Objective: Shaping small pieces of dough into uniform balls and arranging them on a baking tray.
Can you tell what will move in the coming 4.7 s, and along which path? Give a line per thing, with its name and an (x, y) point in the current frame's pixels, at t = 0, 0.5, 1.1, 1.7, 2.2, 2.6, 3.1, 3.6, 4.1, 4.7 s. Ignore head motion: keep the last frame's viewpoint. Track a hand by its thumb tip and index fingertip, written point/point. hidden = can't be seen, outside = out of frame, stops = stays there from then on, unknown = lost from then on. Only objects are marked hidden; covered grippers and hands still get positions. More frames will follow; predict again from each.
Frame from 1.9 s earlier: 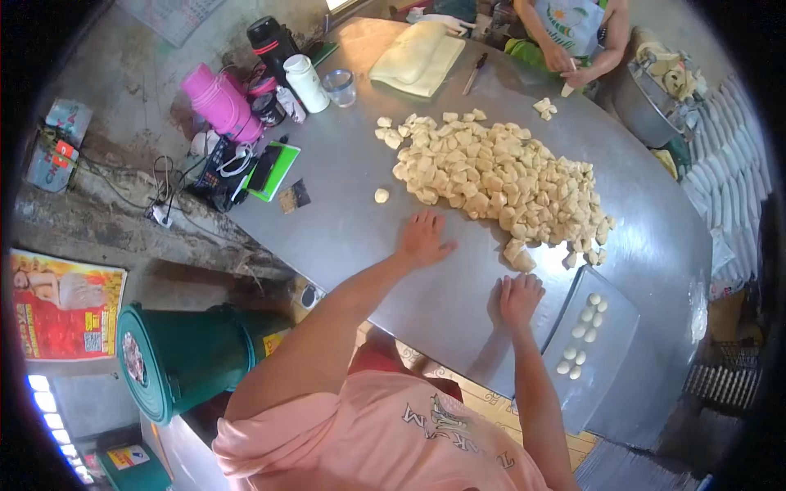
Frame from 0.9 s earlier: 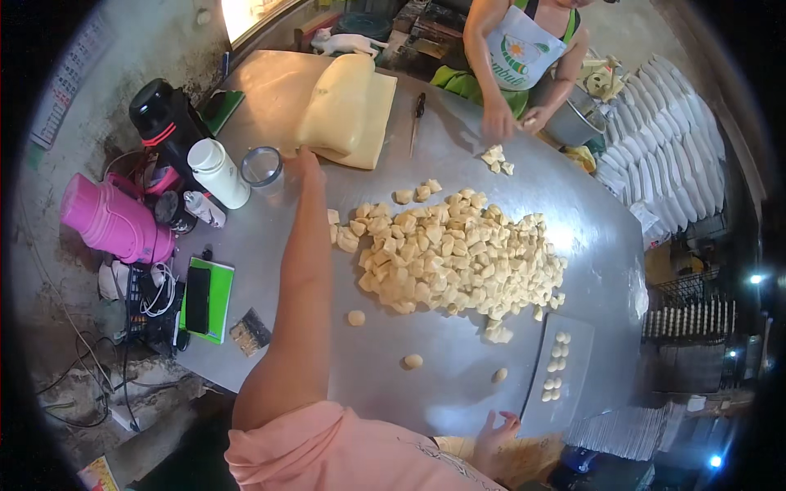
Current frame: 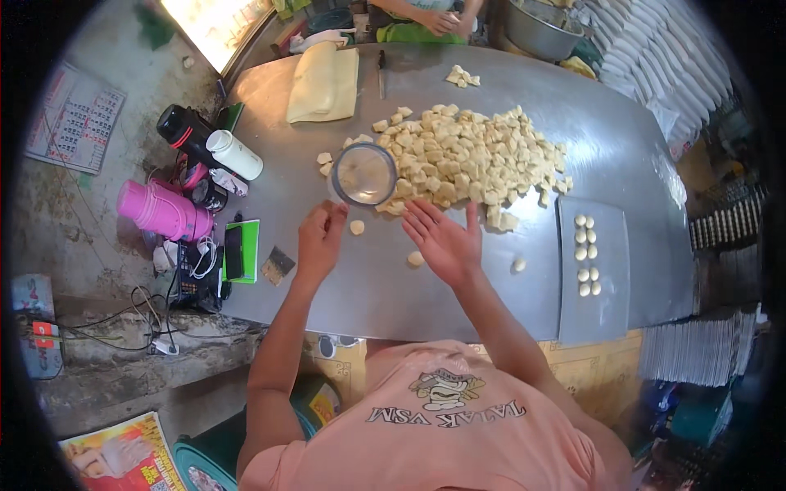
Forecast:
clear plastic cup with grey rim: (364, 176) (426, 210) (432, 210) (429, 210) (425, 211) (422, 212) (355, 162) (301, 159) (283, 155) (282, 158)
left hand: (343, 206)/(340, 218) (397, 240)/(384, 245) (401, 240)/(390, 242) (399, 240)/(388, 242) (396, 242)/(386, 245) (392, 241)/(381, 245) (331, 193)/(343, 207) (299, 171)/(307, 181) (292, 164)/(300, 173) (295, 238)/(296, 237)
right hand: (475, 200)/(416, 202) (462, 205)/(416, 200) (457, 203)/(416, 198) (450, 202)/(410, 200) (447, 201)/(409, 199) (441, 204)/(404, 200) (441, 213)/(408, 208) (507, 230)/(480, 215) (526, 263)/(510, 242) (512, 219)/(489, 203)

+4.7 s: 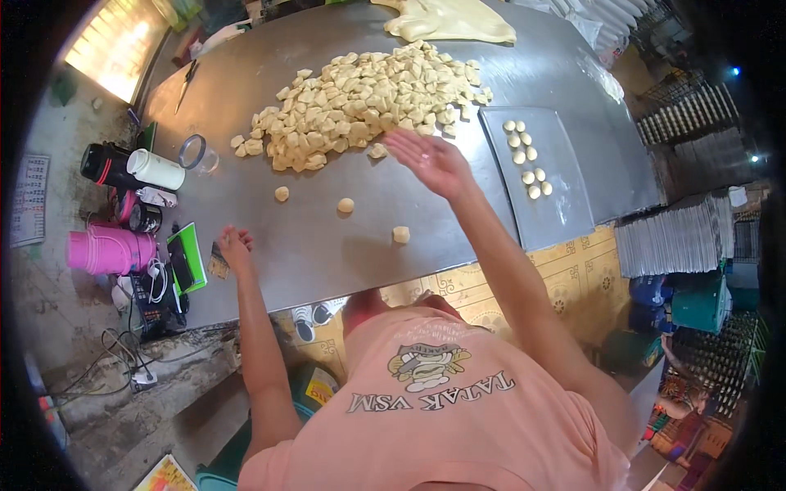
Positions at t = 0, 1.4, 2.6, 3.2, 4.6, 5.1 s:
small dark dough scraper: (219, 261) (219, 261) (219, 261) (222, 257) (418, 225) (422, 202)
rough-cut dough piece: (400, 234) (400, 234) (400, 234) (400, 234) (504, 223) hidden
left hand: (230, 227)/(231, 227) (288, 288)/(293, 295) (380, 333)/(379, 329) (214, 256)/(206, 275) (407, 240)/(411, 232) (412, 213)/(416, 201)
right hand: (430, 134)/(402, 127) (588, 308)/(580, 292) (642, 200)/(644, 198) (536, 205)/(538, 195) (497, 231)/(495, 219) (447, 182)/(446, 167)

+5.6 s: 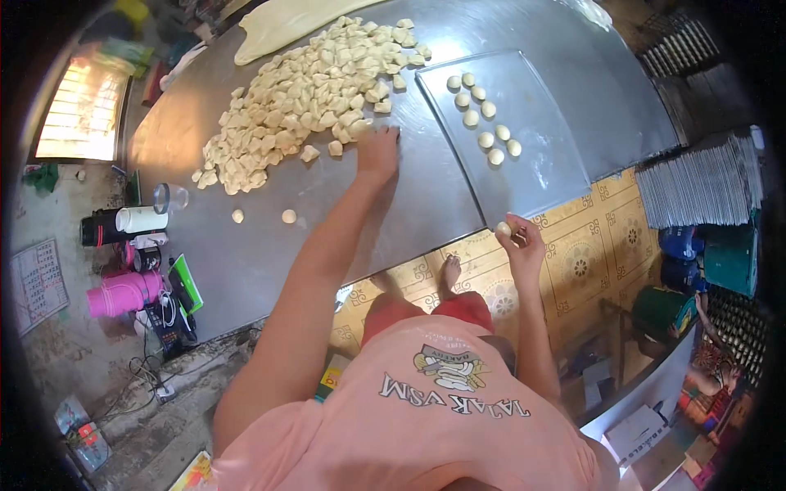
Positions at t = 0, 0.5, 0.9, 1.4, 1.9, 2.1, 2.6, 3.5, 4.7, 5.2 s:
small dark dough scraper: (393, 135) (407, 130) (307, 250) (293, 240) (278, 243) (305, 241) (307, 222) hidden (280, 251) (233, 254)
round dough ball: (502, 230) (525, 250) (511, 243) (472, 228) (481, 240) (482, 232) (485, 254) (506, 243) (502, 256) (484, 254)
left hand: (396, 148)/(397, 140) (405, 145)/(407, 140) (305, 255)/(305, 243) (312, 245)/(311, 235) (287, 239)/(287, 233) (316, 237)/(316, 228) (315, 214)/(316, 208) (372, 247)/(371, 234) (286, 247)/(281, 242) (240, 250)/(231, 242)
right hand: (500, 233)/(510, 218) (521, 252)/(531, 237) (509, 247)/(517, 231) (474, 232)/(479, 213) (482, 242)/(486, 222) (482, 234)/(486, 215) (485, 256)/(492, 238) (507, 245)/(514, 227) (505, 255)/(508, 236) (488, 255)/(494, 231)

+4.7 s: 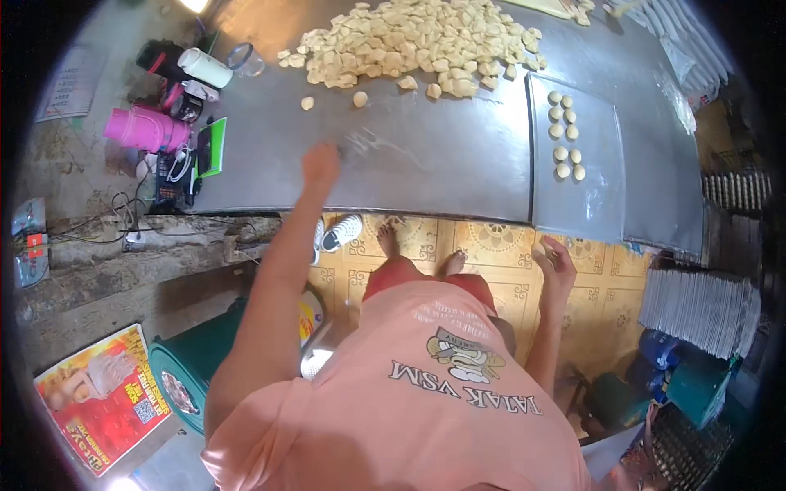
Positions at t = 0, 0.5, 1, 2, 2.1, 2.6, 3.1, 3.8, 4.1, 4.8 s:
small dark dough scraper: (335, 150) (288, 133) (325, 149) (462, 108) (480, 116) (475, 160) (366, 125) (270, 177) (251, 169) (244, 146)
round dough ball: (538, 250) (526, 240) (512, 227) (545, 288) (547, 294) (545, 303) (520, 221) hidden hidden hidden
left hand: (336, 155)/(332, 148) (288, 136)/(283, 125) (322, 147)/(313, 141) (466, 105)/(462, 93) (485, 112)/(486, 106) (473, 158)/(485, 149) (370, 126)/(366, 117) (260, 187)/(259, 186) (241, 177)/(241, 180) (164, 360)/(159, 370)
right hand: (537, 253)/(546, 239) (526, 244)/(538, 228) (508, 232)/(521, 215) (544, 290)/(557, 281) (546, 296)/(559, 287) (543, 305)/(556, 297) (517, 224)/(529, 207) (374, 125)/(371, 111) (423, 173)/(424, 166) (425, 153)/(422, 149)

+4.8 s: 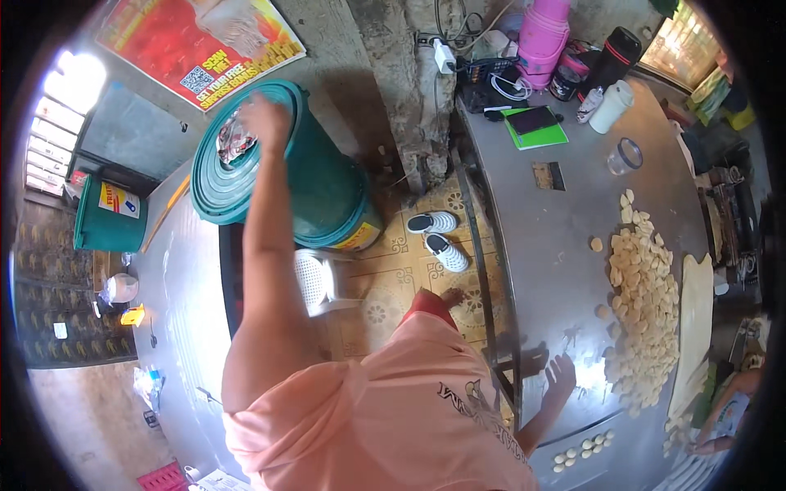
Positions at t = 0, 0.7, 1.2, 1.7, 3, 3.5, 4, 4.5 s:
green and red patterned cloth: (237, 135) (331, 128) (568, 272) (540, 290) (592, 320) (573, 385) (558, 420) (585, 335)
left hand: (278, 105)/(262, 100) (287, 96)/(306, 88) (566, 249)/(566, 243) (527, 289)/(538, 281) (584, 316)/(593, 311) (565, 379)/(571, 379) (554, 413)/(558, 420) (576, 329)/(581, 322)
right hand: (565, 364)/(565, 355) (559, 352)/(557, 343) (538, 404)/(538, 397) (495, 448)/(499, 442) (490, 464)/(494, 458) (467, 472)/(469, 466) (442, 474)/(444, 470) (469, 473)/(472, 466)

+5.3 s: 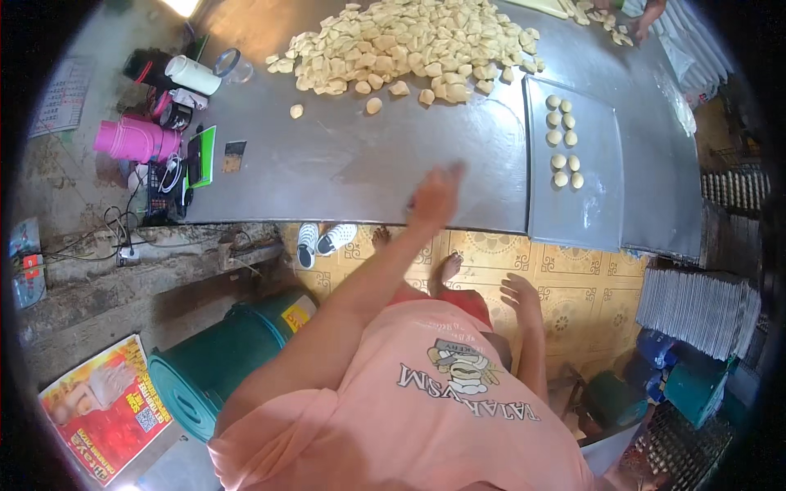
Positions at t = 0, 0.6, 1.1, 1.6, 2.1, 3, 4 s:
green and red patterned cloth: (452, 173) (462, 189) (457, 194) (375, 137) (510, 163) (501, 103) (457, 181)
left hand: (446, 185)/(452, 172) (444, 191)/(453, 181) (450, 202)/(450, 190) (380, 152)/(377, 139) (508, 168)/(510, 162) (502, 111)/(506, 104) (445, 186)/(456, 173)
right hand: (515, 282)/(508, 276) (533, 309)/(525, 303) (480, 307)/(471, 313) (518, 305)/(508, 307) (507, 352)/(500, 352) (504, 359)/(497, 360) (518, 316)/(512, 315)

